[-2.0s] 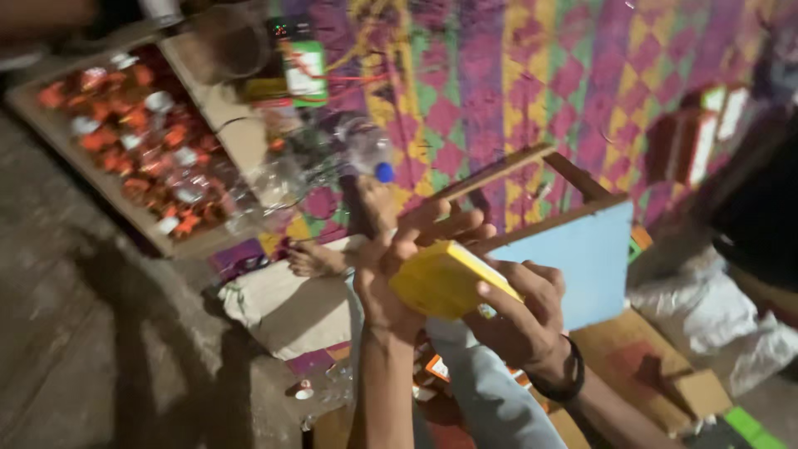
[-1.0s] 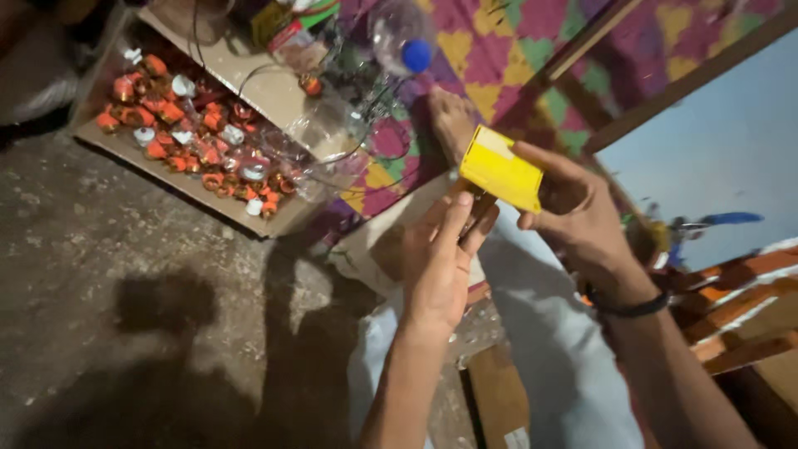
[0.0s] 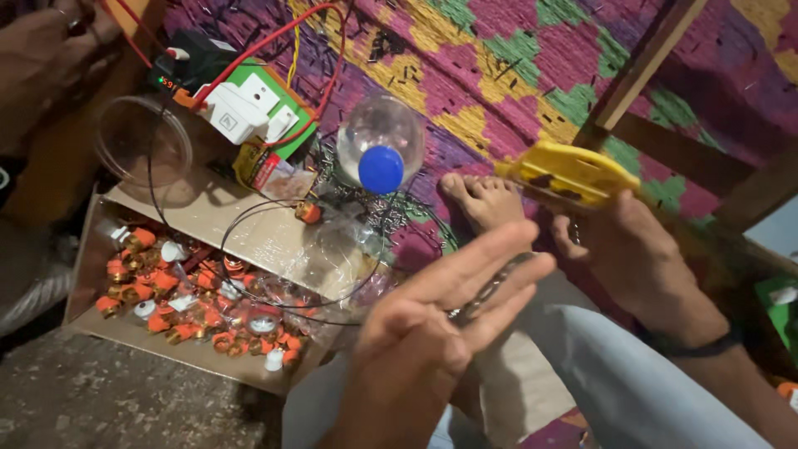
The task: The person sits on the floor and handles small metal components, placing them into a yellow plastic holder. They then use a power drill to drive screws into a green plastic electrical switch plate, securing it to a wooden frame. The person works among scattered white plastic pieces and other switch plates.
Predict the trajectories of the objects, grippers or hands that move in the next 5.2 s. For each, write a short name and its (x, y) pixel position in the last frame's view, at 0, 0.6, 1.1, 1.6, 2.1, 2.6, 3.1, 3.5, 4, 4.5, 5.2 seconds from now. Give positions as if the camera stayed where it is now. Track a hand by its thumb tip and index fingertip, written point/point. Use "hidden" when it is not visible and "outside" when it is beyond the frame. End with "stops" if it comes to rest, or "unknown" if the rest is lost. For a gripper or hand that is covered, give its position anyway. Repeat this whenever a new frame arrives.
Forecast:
yellow plastic bit case: (571, 178) (623, 193) (627, 194) (628, 193) (621, 185) (598, 102) (626, 99) outside (637, 71) (628, 67) (631, 75)
bunch of metal screwdriver bits: (489, 289) (520, 289) (543, 297) (559, 288) (566, 320) (458, 147) (490, 155) (530, 166) (559, 232) (542, 254) (545, 263)
left hand: (454, 328)/(504, 240) (478, 354)/(539, 217) (507, 275)/(559, 228) (525, 266)/(574, 238) (542, 272)/(577, 275) (438, 98)/(470, 85) (457, 100)/(534, 68) (449, 124)/(544, 73) (532, 273)/(583, 143) (525, 267)/(568, 185) (486, 250)/(582, 174)
right hand: (624, 190)/(561, 167) (692, 206)/(619, 186) (694, 207)/(606, 179) (694, 205)/(601, 176) (658, 196)/(574, 191) (576, 93)/(554, 53) (592, 174)/(699, 134) outside/(718, 25) (720, 104)/(615, 101) (714, 94)/(608, 108) (722, 100)/(607, 116)

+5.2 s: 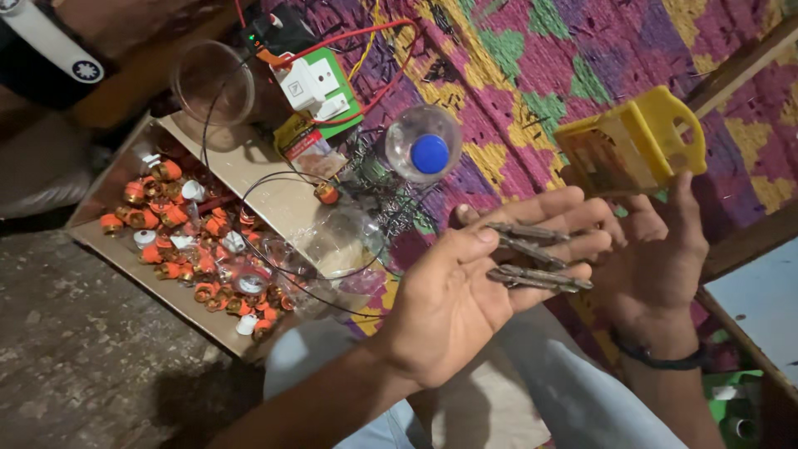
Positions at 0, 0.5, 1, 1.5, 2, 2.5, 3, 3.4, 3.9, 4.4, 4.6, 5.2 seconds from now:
yellow plastic bit case: (630, 145) (634, 144) (635, 147) (623, 153) (606, 162) (607, 164) (622, 167) (636, 192) hidden hidden hidden hidden
bunch of metal screwdriver bits: (534, 256) (538, 258) (539, 264) (533, 263) (521, 272) (500, 250) (504, 249) (511, 271) (510, 271) (591, 319) (617, 316) (593, 320)
left hand: (491, 230)/(576, 196) (526, 273)/(576, 202) (532, 256)/(582, 209) (525, 245)/(571, 230) (527, 239)/(562, 243) (483, 239)/(521, 221) (510, 252)/(523, 225) (494, 290)/(531, 230) (520, 267)/(532, 233) (587, 278)/(603, 283) (589, 248)/(618, 269) (576, 274)/(607, 296)
right hand: (695, 179)/(605, 175) (698, 182)/(604, 179) (697, 178)/(610, 188) (684, 186)/(598, 181) (667, 197)/(597, 188) (660, 194)/(554, 181) (669, 199)/(565, 182) (686, 229)/(595, 216) (489, 238)/(474, 212) (491, 271)/(494, 223) (556, 299)/(562, 244) (625, 362)/(624, 319)

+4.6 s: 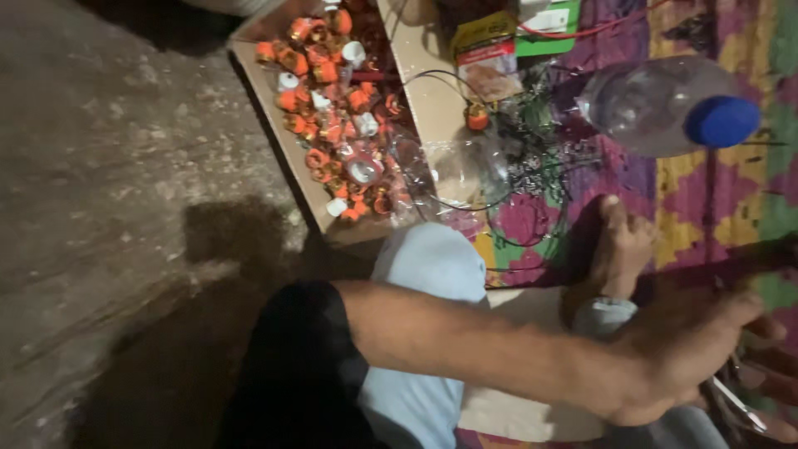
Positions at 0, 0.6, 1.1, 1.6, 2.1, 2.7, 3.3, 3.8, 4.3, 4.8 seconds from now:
bunch of metal screwdriver bits: (731, 393) (734, 391) (742, 380) (737, 359) (719, 364) (727, 367) (736, 372) (751, 369) (745, 378) (772, 381)
single shiny screwdriver bit: hidden hidden (749, 395) (760, 382) outside (785, 421) (707, 406) (794, 374) (791, 387) outside
left hand: (741, 312)/(764, 350) (745, 337)/(765, 377) (735, 337)/(796, 376) (740, 298)/outside (714, 306)/(774, 359) (728, 325)/(777, 351) (739, 315)/(783, 364) (750, 310)/(782, 348) (747, 319)/(776, 356) (784, 321)/(796, 362)
right hand: (687, 345)/(728, 295) (729, 444)/(762, 406) (743, 436)/(770, 423) (780, 416)/(785, 400) outside outside outside/(746, 447) outside/(740, 442) outside/(705, 446) outside/(691, 445)

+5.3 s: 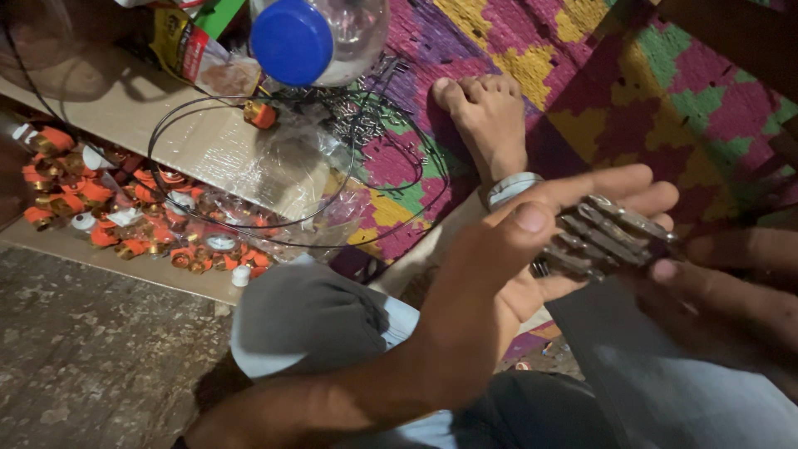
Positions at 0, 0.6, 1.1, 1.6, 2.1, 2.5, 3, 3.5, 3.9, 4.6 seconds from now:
bunch of metal screwdriver bits: (598, 239) (619, 244) (634, 233) (657, 213) (518, 199) (492, 209) (473, 220) (471, 221) (476, 227) (540, 210)
single shiny screwdriver bit: (631, 218) (650, 226) (659, 220) (683, 203) hidden hidden hidden hidden hidden hidden
single dark screwdriver bit: hidden (585, 271) (593, 265) (607, 251) (612, 234) (565, 209) (548, 220) (542, 223) (530, 218) (562, 197)
left hand: (534, 200)/(629, 182) (555, 207)/(644, 180) (551, 204)/(645, 187) (565, 189)/(657, 169) (565, 226)/(555, 170) (543, 217)/(542, 189) (521, 232)/(523, 202) (519, 235)/(519, 208) (526, 233)/(539, 202) (549, 223)/(560, 142)
right hand: (643, 318)/(622, 289) (663, 334)/(630, 306) (661, 334)/(627, 306) (609, 287)/(619, 259) (662, 289)/(686, 252) (599, 247)/(628, 178) (582, 253)/(593, 197) (588, 256)/(597, 200) (590, 239)/(590, 202) (610, 220)/(610, 208)

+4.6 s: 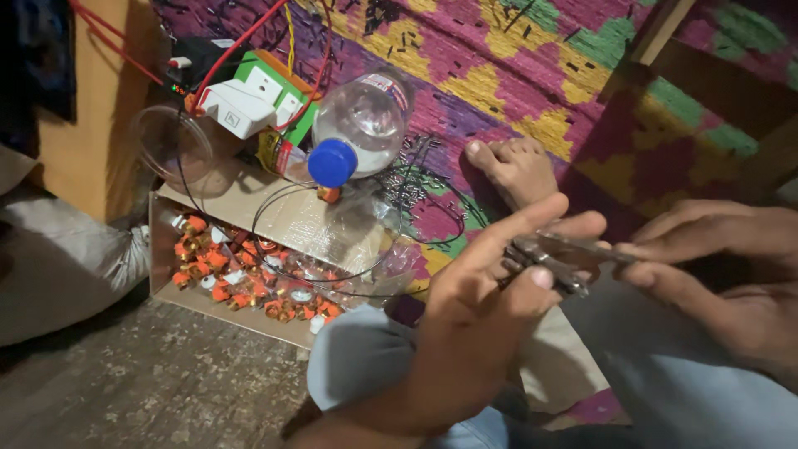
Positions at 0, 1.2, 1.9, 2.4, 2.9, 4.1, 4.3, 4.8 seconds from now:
bunch of metal screwdriver bits: (541, 266) (566, 259) (557, 257) (566, 251) (572, 258) (547, 265) (533, 260) (503, 270)
left hand: (543, 277)/(556, 208) (571, 265)/(578, 202) (558, 259)/(570, 200) (551, 257)/(573, 194) (527, 302)/(587, 205) (485, 221)/(595, 214) (436, 227)/(543, 228) (388, 259)/(541, 209)
right hand: (636, 268)/(634, 256) (626, 292)/(629, 269) (629, 296)/(623, 263) (660, 276)/(629, 266) (648, 305)/(639, 276) (621, 335)/(578, 243) (748, 272)/(720, 215) (786, 244)/(758, 207)

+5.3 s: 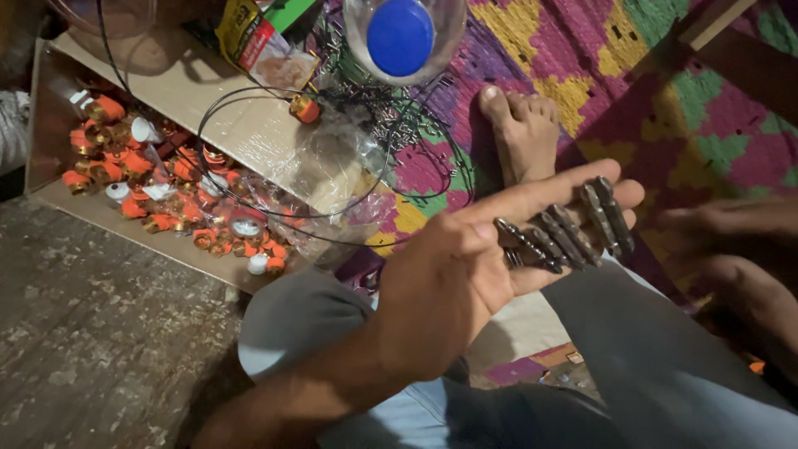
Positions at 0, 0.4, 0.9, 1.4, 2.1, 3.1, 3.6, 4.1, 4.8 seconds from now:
bunch of metal screwdriver bits: (567, 232) (571, 241) (584, 255) (580, 254) (545, 240) (592, 170) (618, 155) (633, 158) (684, 193)
left hand: (497, 219)/(597, 177) (533, 251)/(611, 184) (549, 273)/(618, 203) (544, 250)/(596, 198) (506, 246)/(527, 196) (579, 208)/(604, 148) (600, 190)/(628, 132) (604, 184)/(649, 127) (647, 248)/(662, 138)
right hand: (713, 267)/(679, 241) (724, 269)/(698, 237) (674, 295)/(652, 300) (671, 275)/(643, 259) (570, 288)/(589, 211) (609, 230)/(631, 171) (631, 208)/(657, 164) (652, 205)/(684, 176) (692, 221)/(719, 208)

